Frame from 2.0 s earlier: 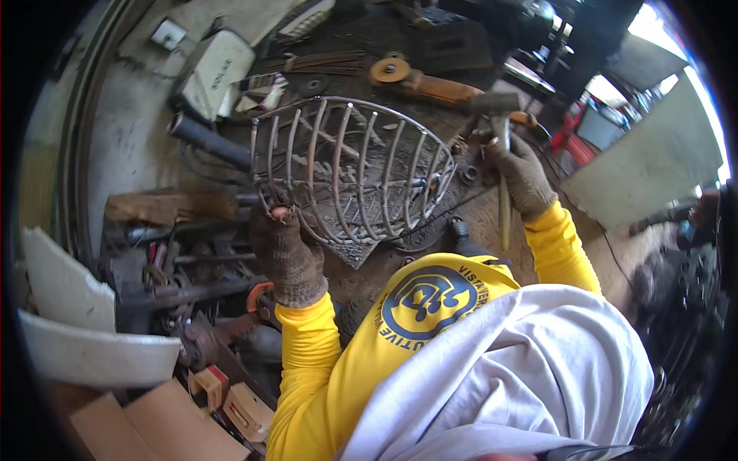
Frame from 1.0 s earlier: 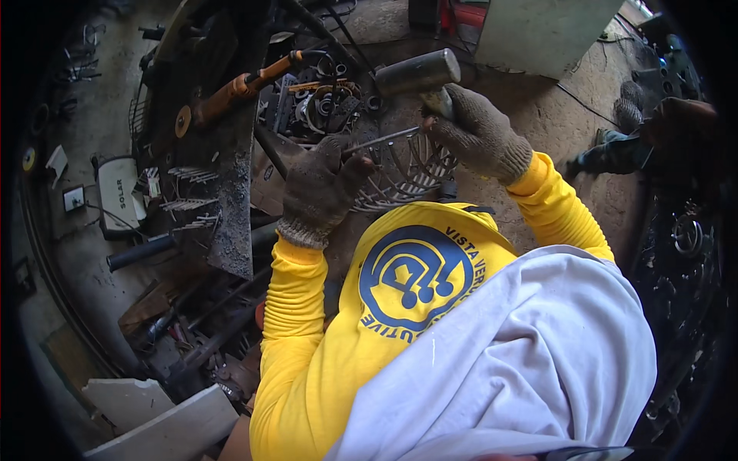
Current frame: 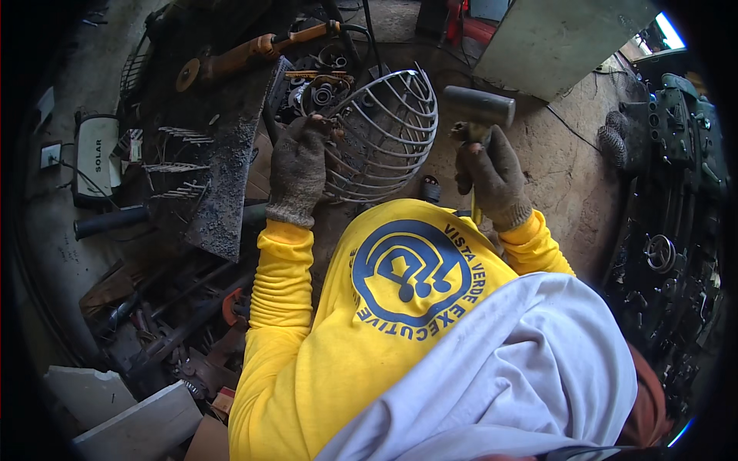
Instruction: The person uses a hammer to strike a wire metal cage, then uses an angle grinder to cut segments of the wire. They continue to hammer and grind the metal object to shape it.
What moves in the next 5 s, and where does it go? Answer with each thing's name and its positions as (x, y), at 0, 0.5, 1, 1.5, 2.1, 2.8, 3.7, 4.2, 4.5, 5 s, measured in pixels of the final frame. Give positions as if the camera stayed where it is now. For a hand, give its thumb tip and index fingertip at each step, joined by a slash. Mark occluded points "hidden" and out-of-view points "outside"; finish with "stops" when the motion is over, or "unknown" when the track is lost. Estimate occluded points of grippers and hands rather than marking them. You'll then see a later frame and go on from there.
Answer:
curved metal wire cage: (378, 138) (374, 128) (372, 148) (371, 151) (354, 135) (357, 123) (363, 141) (364, 127) (366, 131) (353, 134)
steel hammer: (476, 127) (465, 145) (412, 150) (457, 152) (460, 131) (406, 125) (446, 132) (432, 145) (455, 141) (503, 141)
left hand: (318, 121)/(327, 124) (316, 120)/(320, 125) (336, 137)/(340, 133) (339, 144)/(333, 145) (318, 123)/(317, 128) (329, 120)/(326, 126) (304, 142)/(308, 145) (326, 153)/(315, 163) (334, 148)/(322, 156) (316, 138)/(303, 139)
right hand: (471, 146)/(460, 133) (463, 164)/(455, 145) (414, 176)/(418, 147) (439, 175)/(440, 142) (436, 155)/(438, 132) (430, 156)/(411, 127) (439, 156)/(435, 119) (429, 168)/(413, 130) (433, 168)/(425, 124) (456, 158)/(455, 128)

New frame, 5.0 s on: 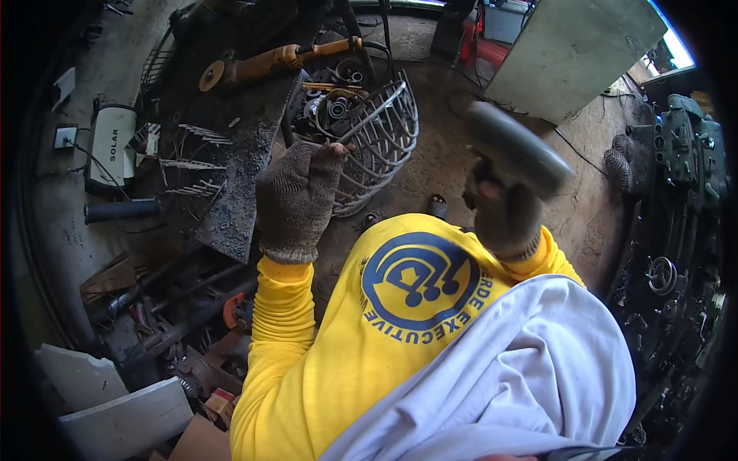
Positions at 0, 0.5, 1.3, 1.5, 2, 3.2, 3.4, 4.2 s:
curved metal wire cage: (375, 146) (362, 154) (368, 168) (347, 180) (330, 182) (213, 198) (204, 205) (211, 178)
steel hammer: (514, 159) (461, 147) (446, 89) (396, 99) (403, 92) (259, 93) (249, 102) (268, 136)
orange angle grinder: (263, 63) (263, 63) (263, 63) (263, 63) (263, 63) (263, 63) (263, 63) (273, 77)
left hand: (340, 147)/(326, 148) (308, 151)/(306, 160) (328, 153)/(317, 176) (317, 144)/(301, 166) (289, 114)/(272, 116) (167, 223)/(151, 208) (152, 218)/(149, 206) (164, 160)/(164, 172)
right hand: (471, 174)/(471, 146) (457, 171)/(452, 137) (433, 121)/(437, 90) (399, 133)/(396, 113) (386, 126)/(379, 111) (273, 104)/(279, 90) (271, 110)/(267, 95) (328, 79)/(329, 66)

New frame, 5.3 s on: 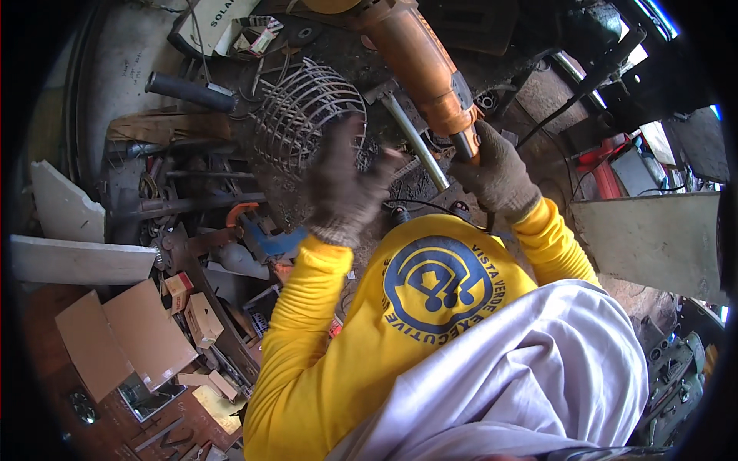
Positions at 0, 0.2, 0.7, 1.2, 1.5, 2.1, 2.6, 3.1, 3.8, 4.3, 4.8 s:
curved metal wire cage: (309, 115) (309, 115) (309, 115) (309, 115) (309, 115) (311, 138) (275, 152) (275, 153) (273, 152) (279, 148) (284, 142)
orange angle grinder: (415, 58) (385, 71) (415, 82) (520, 99) (524, 135) (509, 147) (434, 161) (398, 179) (391, 169) stops
left hand: (398, 155)/(352, 115) (429, 122)/(420, 87) (446, 142)/(451, 111) (527, 178)/(499, 122) (465, 163)/(447, 119) (306, 79)/(284, 86) (216, 147)/(210, 138) (212, 143)/(214, 134) (218, 140)/(217, 134) (221, 146)/(217, 123) (225, 149)/(218, 120)
right hand: (452, 166)/(458, 130) (435, 182)/(447, 136) (440, 205)/(435, 171) (502, 132)/(503, 98) (517, 150)/(514, 109) (503, 154)/(507, 118) (423, 207)/(426, 144) (388, 228)/(392, 169) (375, 221)/(386, 161) stops

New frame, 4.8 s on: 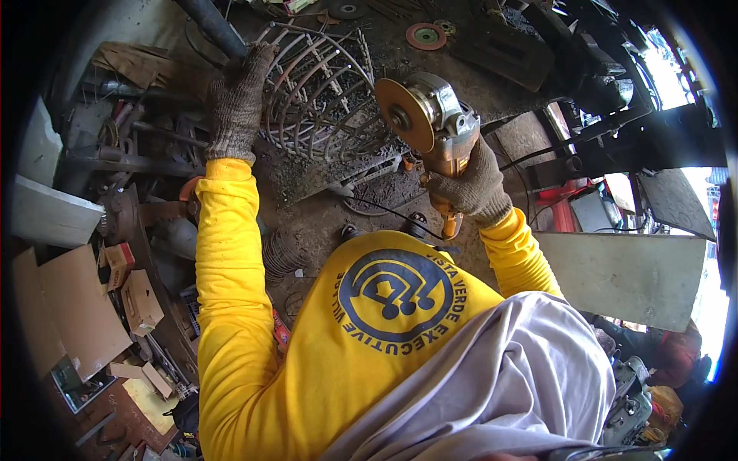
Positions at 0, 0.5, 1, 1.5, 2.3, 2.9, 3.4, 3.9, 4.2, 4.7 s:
orange angle grinder: (447, 138) (448, 140) (448, 141) (456, 135) (461, 130) (458, 126) (460, 133) (460, 129) (460, 134) (457, 126)
left hand: (251, 81)/(258, 46) (254, 76)/(261, 45) (255, 73)/(265, 44) (275, 55)/(268, 58) (282, 53)/(277, 47) (275, 62)/(272, 40) (280, 51)/(276, 48) (277, 56)/(279, 48) (275, 56)/(277, 49) (277, 58)/(278, 38)
right hand: (427, 183)/(443, 128) (424, 183)/(443, 128) (427, 178)/(443, 128) (430, 160)/(447, 117) (462, 155)/(452, 115) (455, 166)/(454, 124) (437, 167)/(453, 122) (435, 174)/(451, 122) (433, 170)/(455, 115) (439, 162)/(455, 115)

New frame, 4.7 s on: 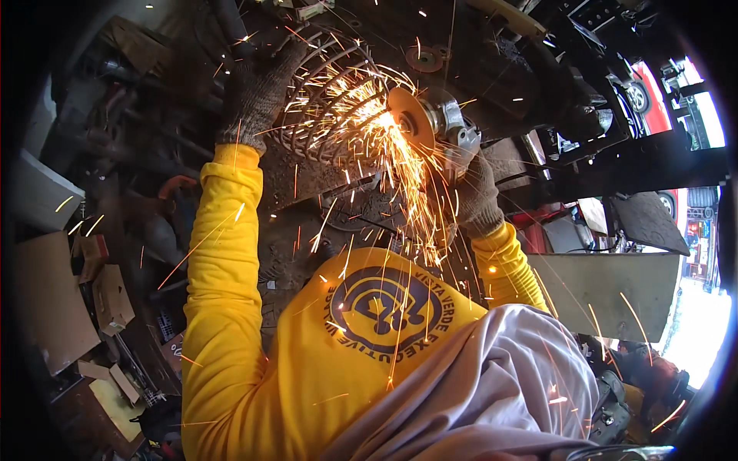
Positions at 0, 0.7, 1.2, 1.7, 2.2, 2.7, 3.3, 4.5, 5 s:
curved metal wire cage: (332, 96) (334, 95) (328, 106) (336, 98) (336, 98) (336, 98) (322, 100) (316, 151) (357, 208)
orange angle grinder: (452, 145) (462, 150) (480, 168) (492, 168) (501, 151) (484, 122) (450, 100) (467, 117) (467, 117)
left hand: (293, 58)/(299, 39) (296, 50)/(289, 47) (345, 42)/(309, 37) (433, 226)/(429, 208) (494, 226)/(490, 192) (496, 209)/(487, 192) (315, 50)/(280, 47) (269, 172)/(233, 151) (336, 203)/(306, 204)
right hand: (432, 177)/(449, 135) (445, 181)/(457, 146) (465, 189)/(479, 161) (489, 175)/(492, 153) (516, 145)/(495, 129) (472, 133)/(479, 119) (446, 116)/(454, 114) (386, 199)/(403, 150) (431, 188)/(438, 123)

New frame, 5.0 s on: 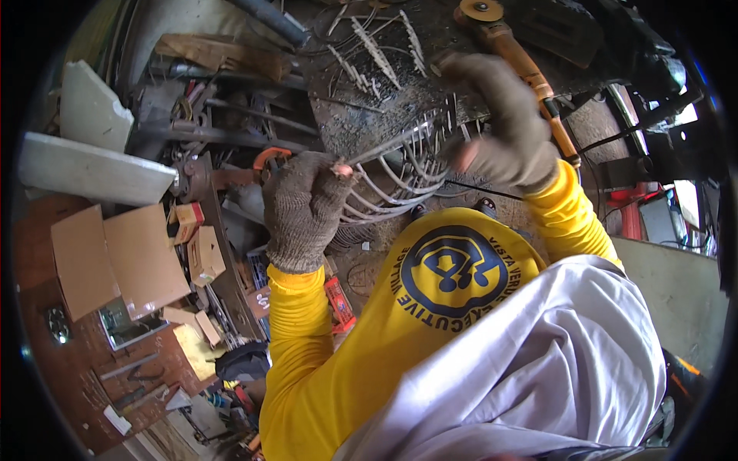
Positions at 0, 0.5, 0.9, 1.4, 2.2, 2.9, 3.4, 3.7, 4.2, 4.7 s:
curved metal wire cage: (392, 167) (388, 189) (398, 212) (427, 203) (457, 195) (438, 196) (444, 198) (440, 198) (436, 192) (441, 212)
steel hammer: (486, 87) (484, 83) (518, 231) (451, 240) (533, 317) (502, 249) (493, 251) (467, 243) (506, 247) (555, 225)
left hand: (352, 163)/(333, 166) (338, 195)/(326, 194) (348, 211)/(344, 204) (388, 195)/(386, 189) (432, 196)/(431, 190) (418, 193)/(415, 195) (405, 212)/(403, 204) (411, 211)/(408, 205) (404, 202)/(405, 202) (387, 216)/(390, 211)
right hand: (449, 143)/(452, 74) (496, 109)/(505, 98) (492, 243)/(507, 209) (452, 262)/(466, 231) (486, 293)/(497, 258) (491, 255)/(505, 236) (478, 270)/(490, 249) (471, 266)/(483, 246) (486, 265)/(499, 233) (523, 229)/(534, 202)

